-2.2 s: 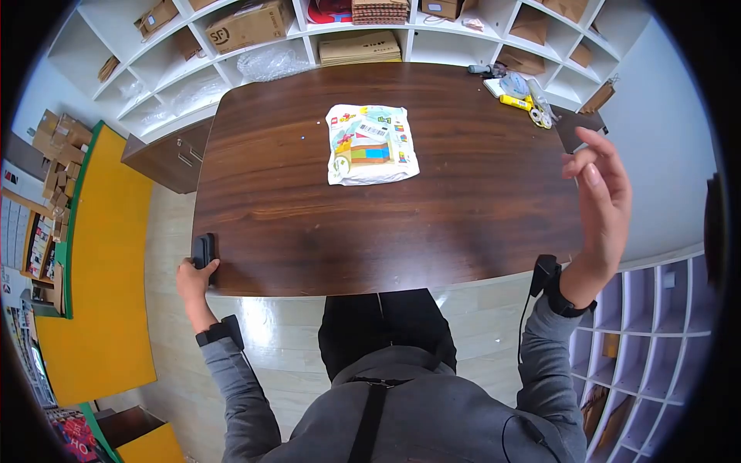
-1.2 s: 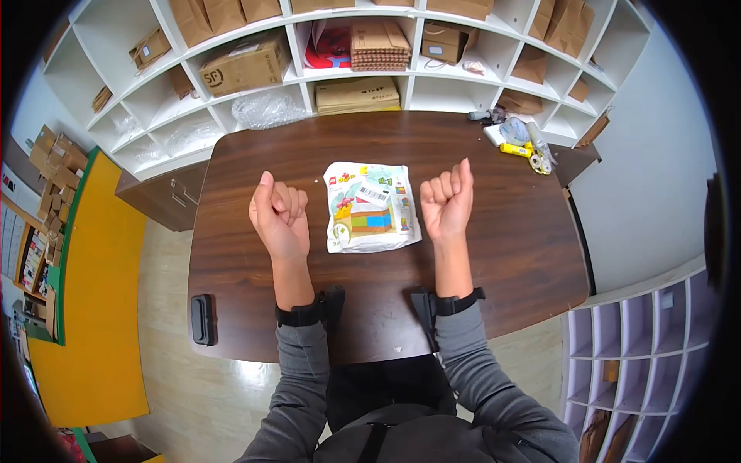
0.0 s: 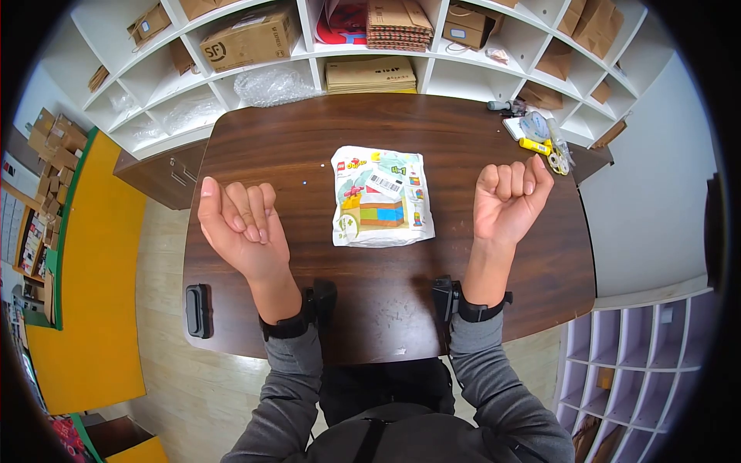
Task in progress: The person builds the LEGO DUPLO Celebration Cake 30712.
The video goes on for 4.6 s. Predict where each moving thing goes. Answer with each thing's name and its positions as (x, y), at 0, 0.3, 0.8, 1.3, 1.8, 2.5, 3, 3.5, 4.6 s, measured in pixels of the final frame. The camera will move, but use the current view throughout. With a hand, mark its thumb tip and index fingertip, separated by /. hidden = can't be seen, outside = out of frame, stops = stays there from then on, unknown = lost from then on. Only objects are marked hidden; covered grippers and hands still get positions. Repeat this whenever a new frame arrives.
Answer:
left hand: (202, 178)/(230, 226) (219, 178)/(240, 228) (233, 171)/(252, 231) (275, 164)/(285, 213) (275, 165)/(285, 212) (214, 190)/(243, 240) (212, 186)/(237, 239) (223, 204)/(245, 255) (249, 212)/(266, 271)
right hand: (543, 155)/(529, 189) (532, 153)/(521, 190) (527, 155)/(518, 192) (528, 152)/(519, 194) (540, 158)/(527, 200) (536, 158)/(524, 204) (540, 159)/(528, 205) (551, 158)/(533, 204) (543, 158)/(523, 205)

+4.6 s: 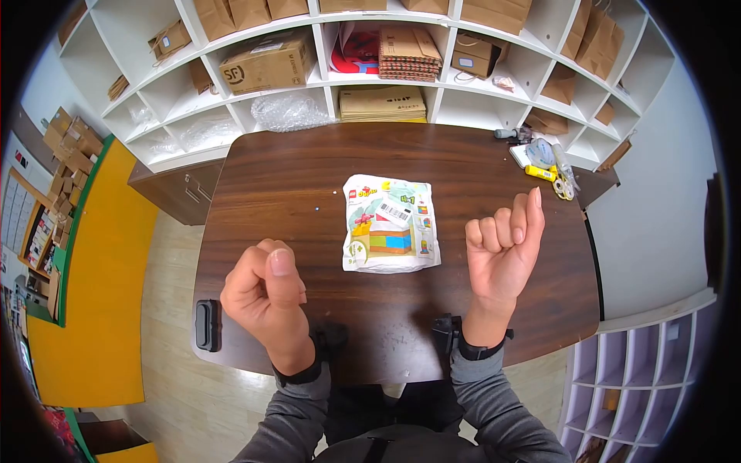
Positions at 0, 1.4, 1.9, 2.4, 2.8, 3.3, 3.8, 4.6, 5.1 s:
left hand: (270, 237)/(283, 290) (335, 225)/(322, 260) (372, 237)/(356, 248) (395, 250)/(392, 232) (400, 254)/(400, 238) (401, 246)/(395, 234) (382, 235)/(377, 224) (375, 230)/(368, 225) (369, 223)/(362, 221)
right hand: (540, 188)/(521, 234) (460, 204)/(482, 244) (430, 224)/(459, 257) (407, 242)/(437, 262) (412, 244)/(441, 260) (411, 236)/(441, 255) (417, 229)/(442, 250) stops

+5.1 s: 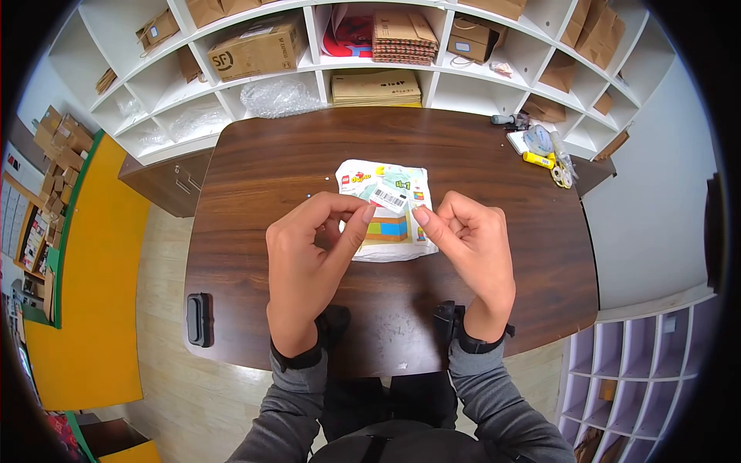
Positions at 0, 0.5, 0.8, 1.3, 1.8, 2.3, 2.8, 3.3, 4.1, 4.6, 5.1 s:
left hand: (364, 208)/(356, 205) (369, 216)/(360, 209) (368, 217)/(359, 208) (364, 214)/(356, 207) (359, 209)/(351, 204) (357, 211)/(348, 209) (358, 212)/(350, 203) (356, 206)/(351, 194) (365, 227)/(356, 198) stops
right hand: (418, 209)/(445, 232) (427, 202)/(452, 225) (427, 202)/(451, 223) (440, 202)/(434, 196) (445, 209)/(439, 203) stops

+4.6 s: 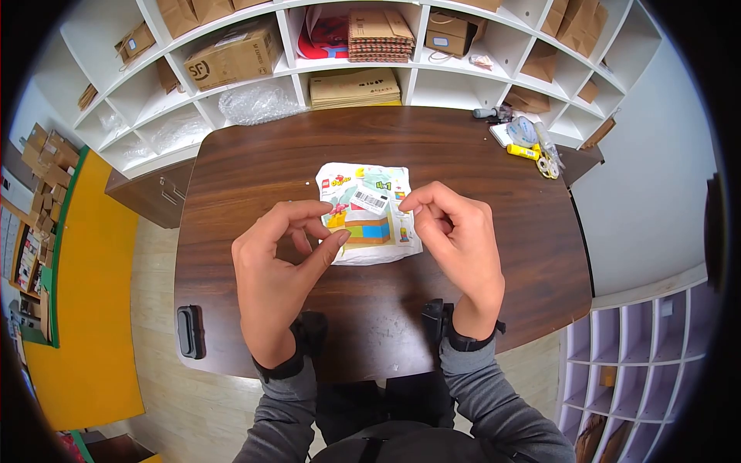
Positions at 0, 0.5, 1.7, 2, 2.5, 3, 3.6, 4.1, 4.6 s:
left hand: (339, 235)/(323, 203) (341, 230)/(325, 207) (332, 221)/(303, 259) (330, 220)/(301, 260) unknown

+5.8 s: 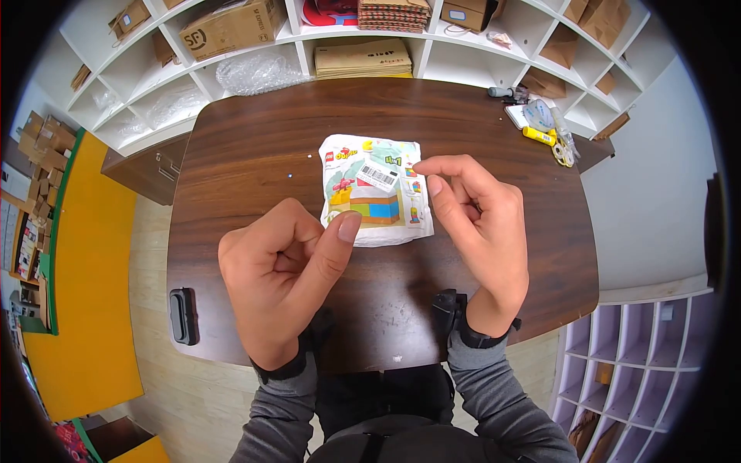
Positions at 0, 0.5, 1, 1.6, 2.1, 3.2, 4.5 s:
left hand: (344, 210)/(311, 255) (352, 212)/(318, 260) (356, 215)/(329, 249) (359, 218)/(341, 230) (345, 207)/(326, 227) (324, 199)/(305, 222) unknown
right hand: (435, 180)/(425, 169) (434, 178)/(427, 162) (433, 182)/(428, 167) (421, 187)/(418, 170) (463, 172)/(468, 169) (501, 171)/(498, 164) (501, 171)/(506, 170)

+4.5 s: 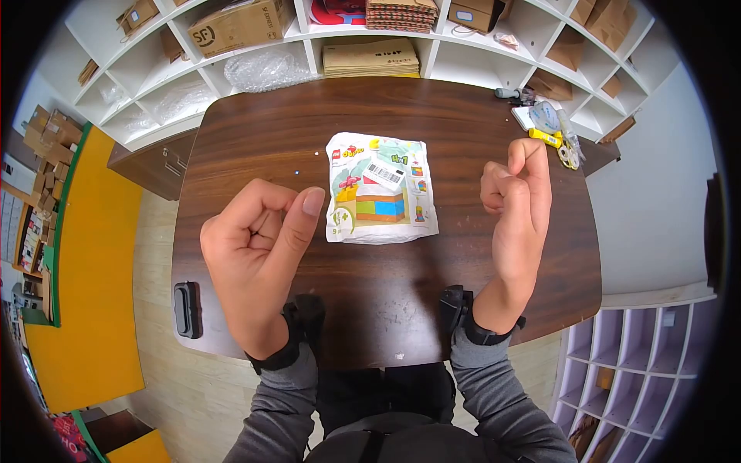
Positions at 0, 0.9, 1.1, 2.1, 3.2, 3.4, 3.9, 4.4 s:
white LEGO DUPLO bag: (380, 188) (380, 188) (380, 188) (380, 192) (395, 219) (396, 230) (401, 246) (396, 281)
right hand: (506, 170)/(510, 169) (460, 186)/(462, 183) (453, 188)/(457, 185) (429, 196)/(434, 202) (454, 226)/(444, 209) (458, 238)/(446, 220) (470, 248)/(451, 228) (474, 280)/(448, 253)

